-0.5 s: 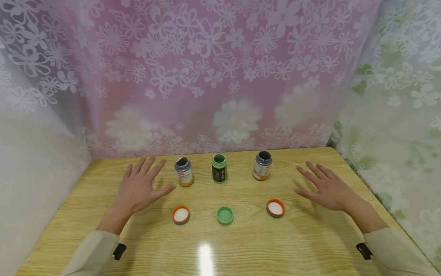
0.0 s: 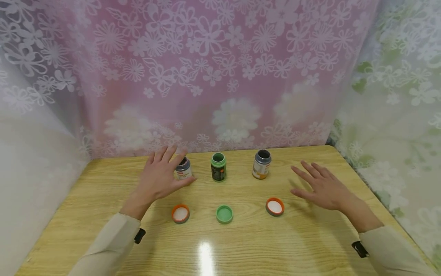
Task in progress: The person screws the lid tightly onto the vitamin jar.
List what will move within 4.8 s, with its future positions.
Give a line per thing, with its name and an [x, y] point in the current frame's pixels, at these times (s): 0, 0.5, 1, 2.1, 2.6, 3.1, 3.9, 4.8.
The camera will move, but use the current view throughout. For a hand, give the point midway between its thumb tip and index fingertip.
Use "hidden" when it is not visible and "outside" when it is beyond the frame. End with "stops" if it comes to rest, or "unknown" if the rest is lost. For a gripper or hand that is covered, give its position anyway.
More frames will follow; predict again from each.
left hand: [196, 164] [221, 157] [247, 149] [267, 157] [268, 160] stops
right hand: [297, 179] [294, 182] [290, 185] [283, 196] [281, 200] [278, 202] [271, 208] [274, 204]

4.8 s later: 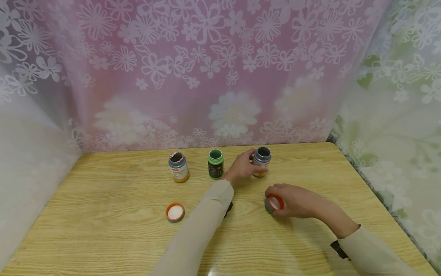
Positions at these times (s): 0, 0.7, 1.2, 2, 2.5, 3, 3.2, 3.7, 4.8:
gray jar lid with orange and white inside: [274, 204] [283, 175] [276, 148] [267, 144] [266, 146] [265, 149] stops
right hand: [273, 205] [280, 177] [274, 150] [270, 144] [271, 149] [270, 152] [269, 153] [267, 155] [263, 153]

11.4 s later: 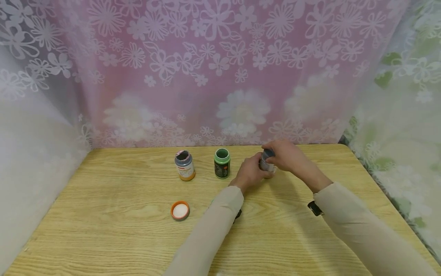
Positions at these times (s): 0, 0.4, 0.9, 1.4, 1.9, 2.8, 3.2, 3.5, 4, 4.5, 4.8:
left hand: [275, 165] [274, 165] [275, 164] [272, 162] [261, 150] [228, 154] [225, 156] [225, 158] [228, 158] [229, 161] [230, 162]
right hand: [269, 154] [269, 154] [269, 154] [268, 153] [268, 150] [244, 173] [241, 189] [238, 196] unknown

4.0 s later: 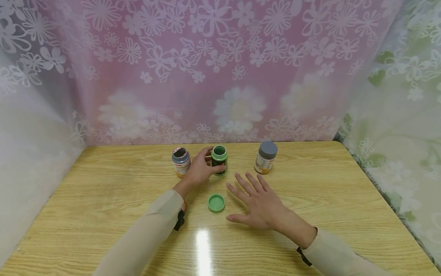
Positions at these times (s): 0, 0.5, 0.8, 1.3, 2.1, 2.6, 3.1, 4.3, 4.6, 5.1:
green jar lid: [216, 203] [216, 203] [216, 203] [216, 203] [214, 207] [215, 207] [222, 192] [221, 140] [223, 140] [221, 144]

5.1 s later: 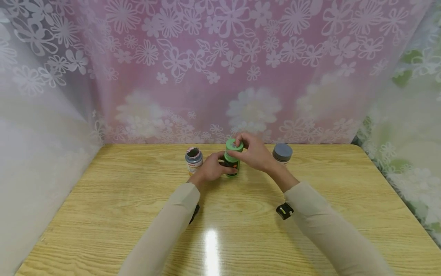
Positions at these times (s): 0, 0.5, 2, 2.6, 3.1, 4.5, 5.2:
right hand: [238, 150] [237, 154] [230, 154] [227, 153] [230, 154] [226, 154] [230, 156]

